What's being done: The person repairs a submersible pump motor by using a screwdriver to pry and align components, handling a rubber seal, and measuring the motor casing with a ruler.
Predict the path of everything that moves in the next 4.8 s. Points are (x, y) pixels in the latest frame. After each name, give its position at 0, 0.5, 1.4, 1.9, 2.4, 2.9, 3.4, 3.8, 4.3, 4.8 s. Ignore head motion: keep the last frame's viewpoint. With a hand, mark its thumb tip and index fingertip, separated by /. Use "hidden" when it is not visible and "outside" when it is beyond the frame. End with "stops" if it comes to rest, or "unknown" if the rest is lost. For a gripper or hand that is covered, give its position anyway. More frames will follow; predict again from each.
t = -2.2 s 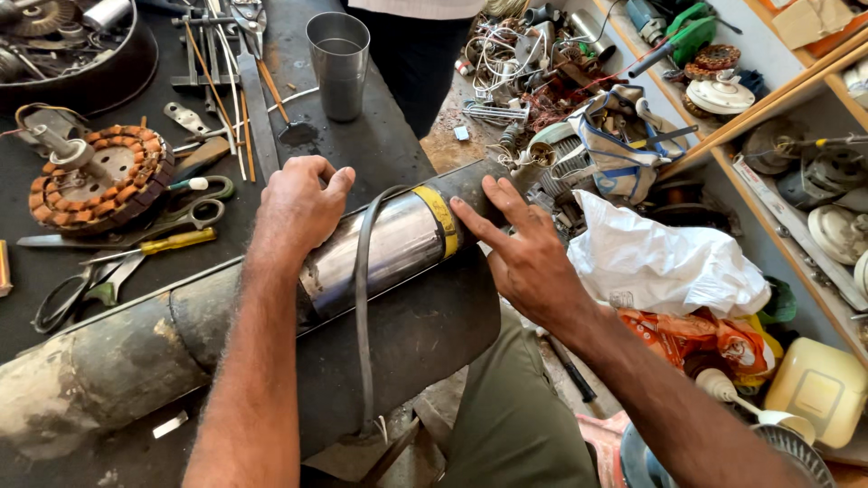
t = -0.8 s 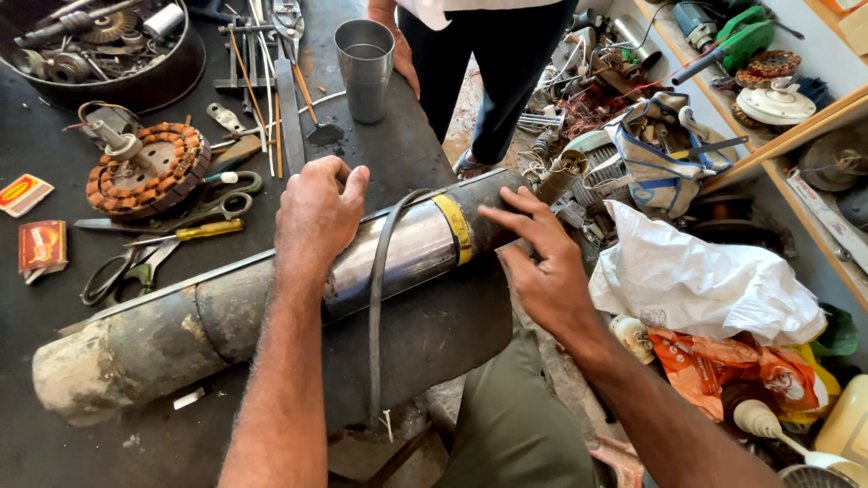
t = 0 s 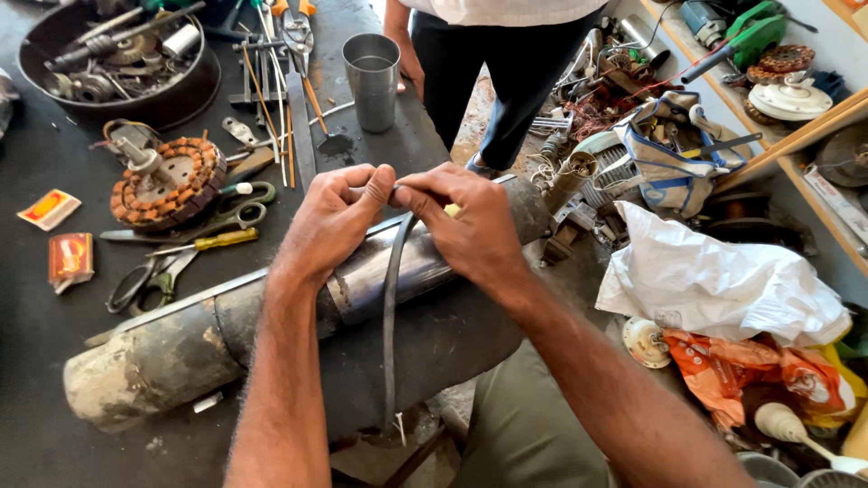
cylindrical submersible pump motor: (305, 301) (288, 307) (282, 309) (285, 312) (280, 313) (292, 308) (291, 307) (282, 320) (292, 312) (281, 319)
left hand: (388, 168)/(395, 207) (382, 158)/(389, 195) (389, 162)/(388, 196) (385, 166)/(382, 199) (382, 162)/(380, 196) (390, 179)/(369, 194) (389, 179)/(369, 196) (384, 190)/(363, 208) (363, 178)/(351, 193) (362, 186)/(348, 203)
right hand: (399, 196)/(399, 179) (485, 219)/(486, 202) (498, 247)/(468, 205) (514, 238)/(475, 189) (506, 263)/(476, 223) (514, 276)/(484, 240) (510, 252)/(484, 216) (407, 175)/(387, 163) (428, 112)/(435, 104) (513, 239)/(508, 210)

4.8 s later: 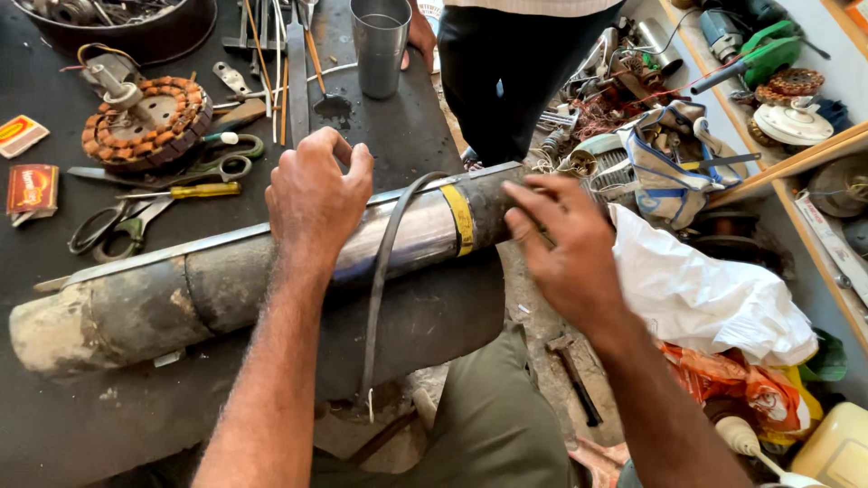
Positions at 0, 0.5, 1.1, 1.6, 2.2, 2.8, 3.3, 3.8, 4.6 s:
cylindrical submersible pump motor: (271, 275) (274, 277) (277, 267) (283, 266) (281, 260) (276, 268) (282, 267) (276, 266) (271, 268)
right hand: (514, 218)/(512, 188) (503, 264)/(473, 212) (508, 267)/(497, 209) (506, 267)/(482, 216) (512, 213)/(492, 168) (505, 241)/(479, 194) (501, 258)/(484, 206) (493, 284)/(487, 234) (506, 226)/(464, 175)

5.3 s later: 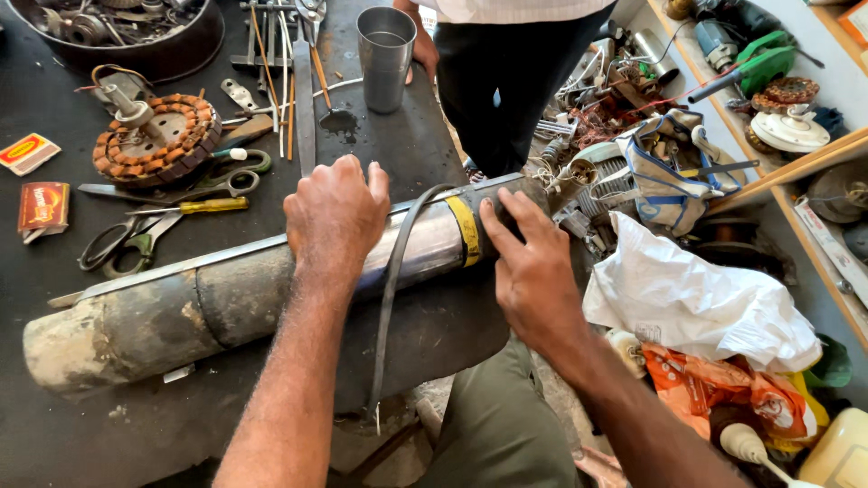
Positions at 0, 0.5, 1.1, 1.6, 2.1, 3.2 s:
right hand: (505, 257)/(483, 205) (518, 233)/(473, 183) (514, 236)/(479, 189) (526, 233)/(494, 208) (520, 254)/(492, 214) (508, 253)/(480, 196)

